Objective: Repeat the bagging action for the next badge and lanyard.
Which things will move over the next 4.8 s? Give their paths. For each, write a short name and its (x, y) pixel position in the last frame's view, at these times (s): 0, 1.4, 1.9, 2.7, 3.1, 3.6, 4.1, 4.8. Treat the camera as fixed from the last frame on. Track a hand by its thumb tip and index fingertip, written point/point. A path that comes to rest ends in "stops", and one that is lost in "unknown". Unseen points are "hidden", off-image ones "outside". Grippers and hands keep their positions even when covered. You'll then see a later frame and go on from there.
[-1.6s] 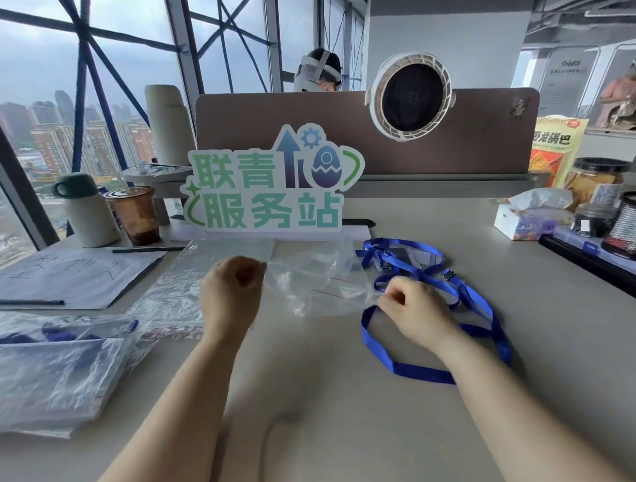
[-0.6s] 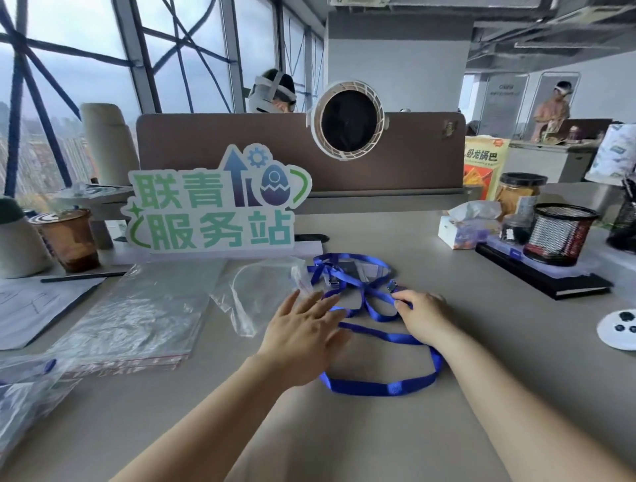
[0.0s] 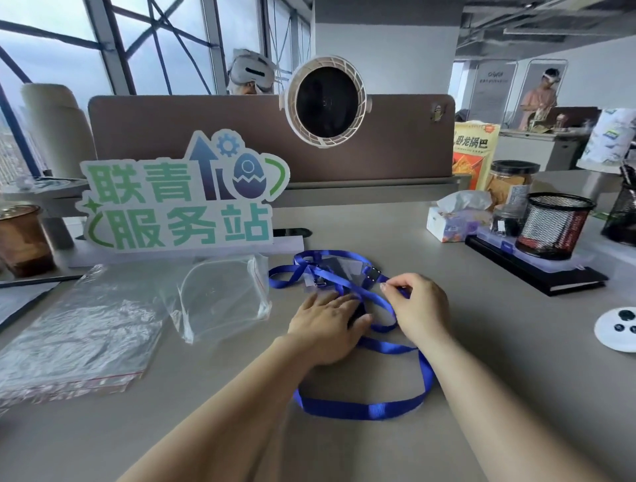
dark badge with blue lanyard: (368, 323) (332, 348) (322, 351) (315, 361) (308, 358) (300, 327) (300, 318) (291, 312)
left hand: (369, 314)/(359, 293) (293, 329)/(278, 340) (307, 352)/(298, 337) (312, 318)/(306, 310) (313, 334)/(296, 323) (291, 302)/(285, 299) (289, 301)/(281, 286) (281, 292)/(275, 287)
right hand: (385, 284)/(385, 287) (382, 305)/(379, 308) (355, 316)/(343, 317) (334, 322)/(328, 320) (332, 314)/(328, 306) (339, 309)/(324, 300) (318, 317)/(317, 307) (329, 304)/(309, 302)

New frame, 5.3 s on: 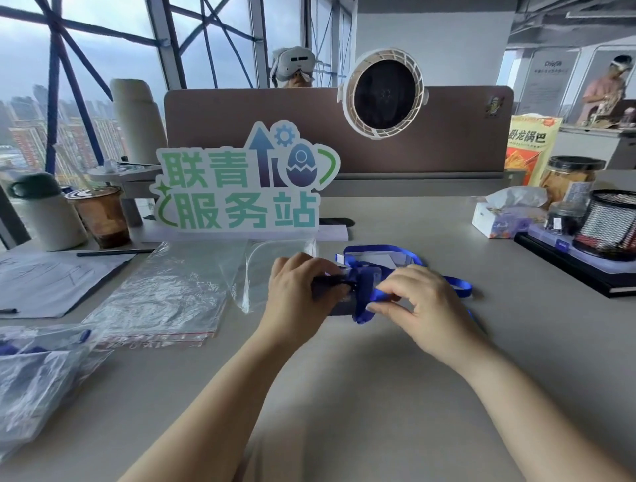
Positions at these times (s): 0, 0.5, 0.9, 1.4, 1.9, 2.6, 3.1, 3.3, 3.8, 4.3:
clear zip bag: (256, 270) (256, 270) (256, 270) (256, 270) (246, 265) (305, 276) (308, 270) (291, 215) (321, 225) (326, 204)
dark badge with blue lanyard: (358, 293) (367, 311) (362, 306) (339, 292) (332, 292) (319, 290) (305, 287) (292, 253) (334, 299) (340, 278)
left hand: (345, 285)/(339, 272) (364, 307)/(358, 282) (336, 274)/(318, 245) (258, 288)/(257, 251) (284, 299)/(313, 242) (285, 296)/(312, 274) (265, 276)/(267, 277) (244, 180)/(246, 183) (238, 100)/(242, 104) (243, 94)/(247, 86)
right hand: (368, 301)/(378, 301) (373, 298)/(367, 283) (379, 289)/(377, 287) (353, 268)/(353, 269) (348, 271)/(354, 287) (374, 274)/(360, 265) (377, 258)/(374, 262) (389, 173)/(382, 179) (413, 93)/(408, 96) (413, 95)/(409, 94)

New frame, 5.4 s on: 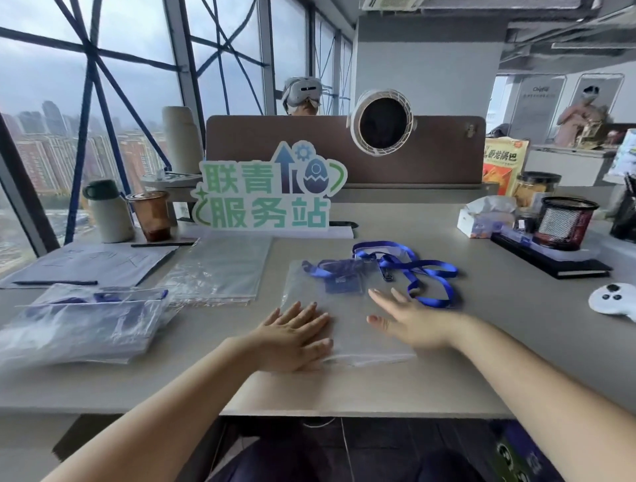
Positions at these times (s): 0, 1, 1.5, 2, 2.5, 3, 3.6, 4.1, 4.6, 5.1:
clear zip bag: (343, 310) (340, 323) (339, 325) (341, 316) (340, 308) (338, 309) (340, 320) stops
dark badge with blue lanyard: (341, 275) (335, 271) (332, 270) (333, 268) (336, 271) (336, 280) (335, 285) stops
left hand: (327, 342)/(329, 310) (329, 279)/(324, 262) (326, 270)/(319, 255) (326, 283)/(327, 264) (328, 331)/(336, 307) (338, 364)/(344, 327) (347, 390)/(352, 349) (287, 377)/(292, 366) (283, 379)/(290, 370) (282, 379)/(286, 375)
right hand: (366, 321)/(367, 292) (341, 281)/(347, 262) (338, 273)/(341, 256) (349, 279)/(344, 259) (359, 325)/(350, 299) (370, 350)/(353, 326) (370, 378)/(350, 350) (345, 376)/(327, 351) (314, 381)/(295, 360) (333, 376)/(317, 359)

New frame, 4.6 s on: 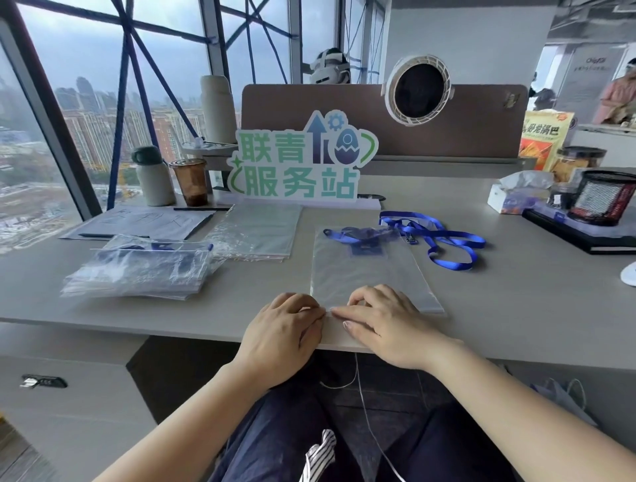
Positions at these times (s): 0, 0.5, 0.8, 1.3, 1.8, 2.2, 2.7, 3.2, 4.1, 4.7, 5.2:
clear zip bag: (368, 268) (368, 272) (369, 272) (371, 269) (374, 269) (373, 271) (368, 266) (373, 264) (368, 255) (374, 266) (374, 265)
dark badge with blue lanyard: (363, 241) (365, 242) (366, 242) (369, 241) (372, 242) (371, 240) (367, 238) (370, 244) (369, 242) (374, 256) (371, 257)
left hand: (318, 319)/(323, 315) (318, 319)/(320, 319) (326, 320)/(317, 325) (372, 322)/(376, 298) (373, 323)/(376, 299) (361, 328)/(346, 303) (334, 302)/(333, 302) (331, 270)/(325, 262) (329, 273)/(332, 260) (336, 245)/(321, 260) (336, 258)/(332, 261)
right hand: (348, 320)/(329, 306) (364, 318)/(348, 306) (411, 321)/(388, 306) (414, 319)/(395, 303) (446, 316)/(431, 305) (432, 312)/(434, 311) (428, 311)/(429, 313) (425, 269)/(430, 275) (421, 282)/(405, 271) (408, 261)/(426, 267) (405, 261)/(409, 259)

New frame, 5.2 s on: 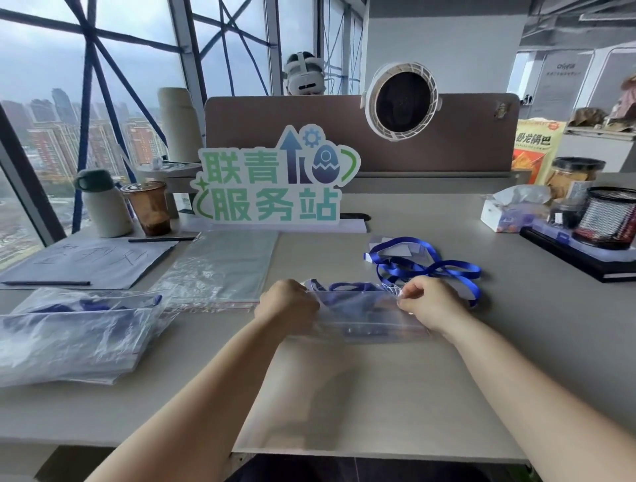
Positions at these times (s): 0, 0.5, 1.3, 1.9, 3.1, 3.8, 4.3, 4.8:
clear zip bag: (360, 311) (236, 278) (105, 316) stops
dark badge with blue lanyard: (356, 303) (220, 278) (67, 296) (67, 296) hidden hidden hidden hidden
clear zip bag: hidden hidden (224, 264) (224, 264) (241, 270) (327, 261) (345, 254) (348, 254)
left hand: (314, 305)/(310, 308) (165, 264)/(144, 246) (60, 279)/(46, 255) (265, 300)/(263, 277) (285, 253)/(290, 253) (334, 284)/(338, 284) (355, 285)/(361, 282) (350, 288)/(350, 287)
right hand: (396, 302)/(401, 301) (283, 264)/(288, 260) (182, 285)/(198, 271) (338, 296)/(340, 285) (346, 292)/(347, 281) (384, 273)/(379, 271) (366, 265)/(371, 283) (367, 266)/(370, 282)

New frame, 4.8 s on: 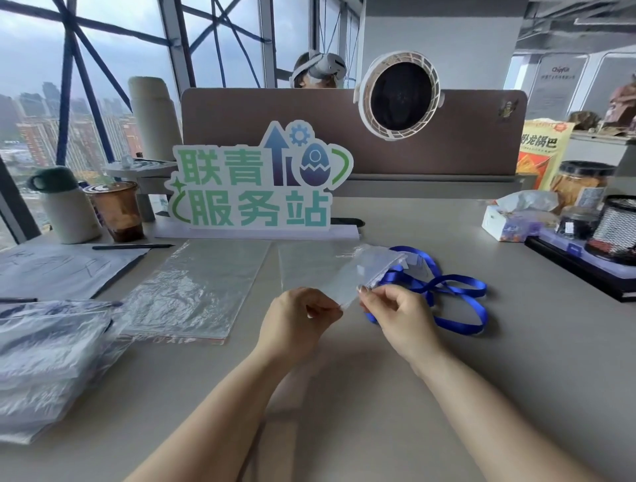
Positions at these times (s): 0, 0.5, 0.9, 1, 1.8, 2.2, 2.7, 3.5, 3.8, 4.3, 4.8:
clear zip bag: (336, 270) (334, 269) (331, 270) (332, 270) (323, 271) (331, 253) stops
white badge with blue lanyard: (429, 283) (429, 283) (429, 283) (429, 283) (399, 277) (407, 281) (410, 274) (439, 275) (436, 272) (424, 299) (408, 297)
left hand: (338, 311)/(338, 310) (347, 307)/(343, 309) (342, 306)/(342, 311) (340, 304)/(341, 311) (273, 264)/(277, 253) (350, 297)/(357, 278) (368, 295)/(355, 278) (395, 287)/(395, 265) (403, 280)/(388, 260) (381, 312)/(373, 285) (365, 316)/(346, 303)
right hand: (357, 287)/(361, 304) (356, 300)/(351, 298) (353, 301)/(354, 307) (351, 301)/(355, 309) (410, 288)/(405, 286) (411, 301)/(409, 290) (405, 289)/(403, 282) (493, 249)/(491, 247) (457, 258)/(463, 248) (439, 256)/(440, 257) (430, 290)/(430, 291)

